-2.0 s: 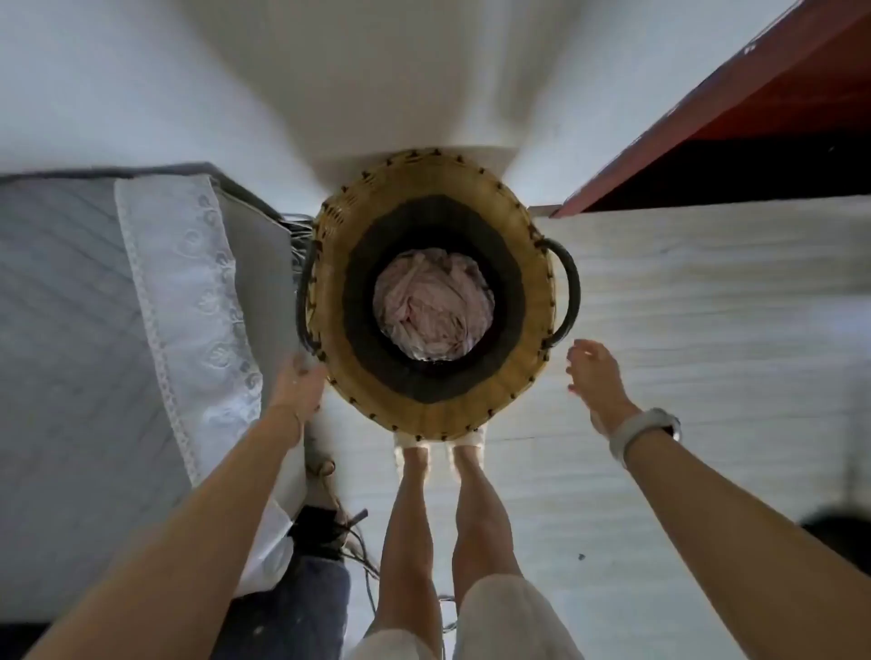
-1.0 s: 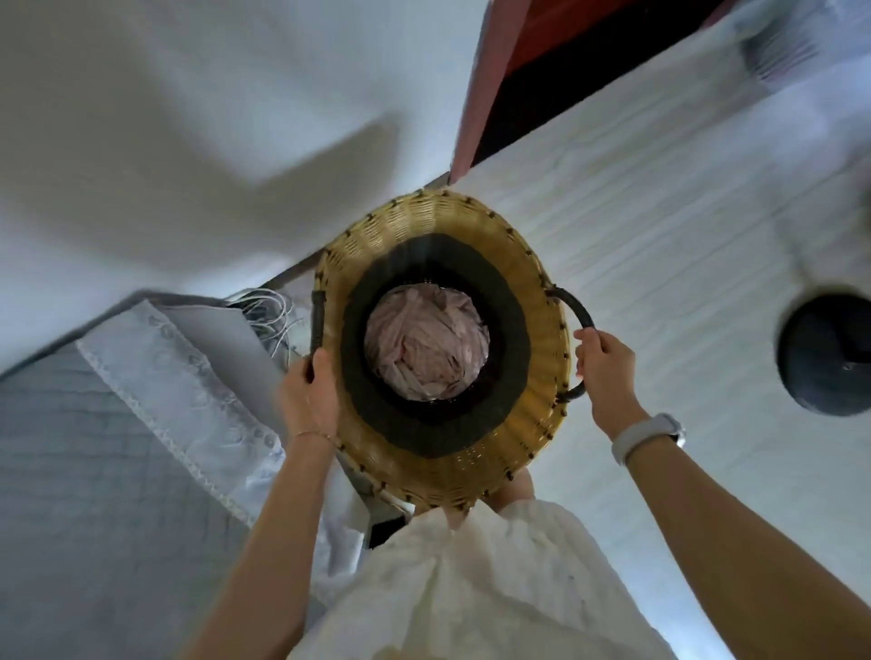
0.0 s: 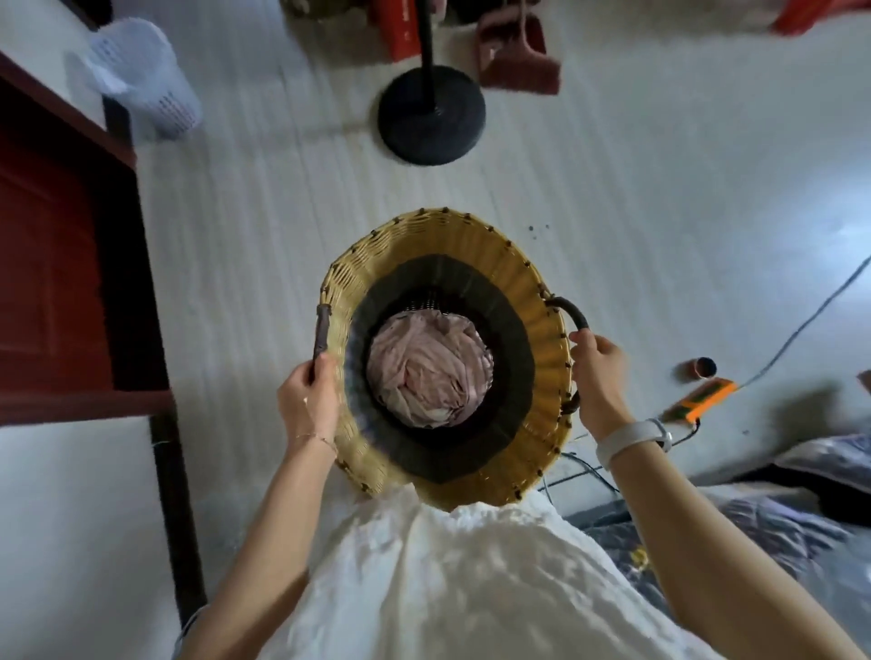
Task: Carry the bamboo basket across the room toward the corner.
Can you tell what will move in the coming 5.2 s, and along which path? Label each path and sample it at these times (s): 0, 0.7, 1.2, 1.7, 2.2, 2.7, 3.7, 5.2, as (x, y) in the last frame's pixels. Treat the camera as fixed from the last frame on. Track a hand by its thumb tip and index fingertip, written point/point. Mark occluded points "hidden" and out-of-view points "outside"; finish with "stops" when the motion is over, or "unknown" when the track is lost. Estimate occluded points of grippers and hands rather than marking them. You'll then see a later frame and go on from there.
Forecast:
woven bamboo basket with pink clothes: (444, 361) (740, 188) outside outside outside outside outside outside
left hand: (322, 351)/(338, 365) (684, 77)/(684, 98) outside outside outside outside outside outside
right hand: (586, 329)/(566, 343) outside/(863, 271) outside outside outside outside outside outside

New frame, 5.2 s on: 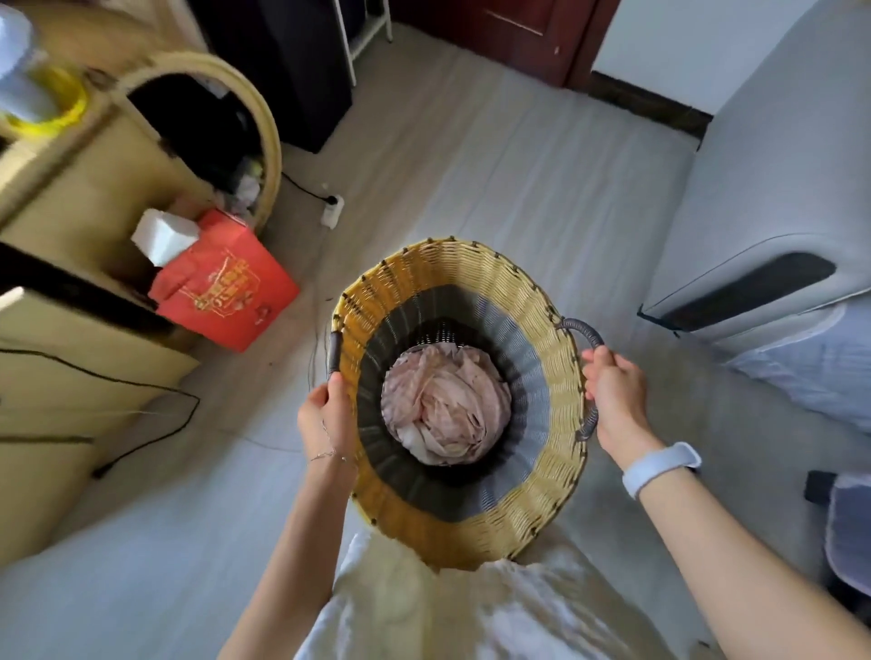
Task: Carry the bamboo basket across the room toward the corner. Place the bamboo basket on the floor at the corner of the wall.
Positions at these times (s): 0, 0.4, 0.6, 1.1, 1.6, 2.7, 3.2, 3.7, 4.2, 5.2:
woven bamboo basket with pink clothes: (456, 401) (491, 221) (498, 144) (482, 17) outside outside outside outside outside (698, 9)
left hand: (340, 378)/(356, 394) (400, 165)/(413, 177) (410, 100)/(421, 107) outside/(414, 0) outside outside outside outside (682, 15)/(687, 14) (690, 27)/(688, 39)
right hand: (599, 349)/(578, 350) (610, 185)/(591, 195) (616, 121)/(597, 131) (583, 6)/(567, 11) outside outside (764, 6)/(753, 11) (768, 3)/(762, 15) outside (702, 29)/(693, 43)

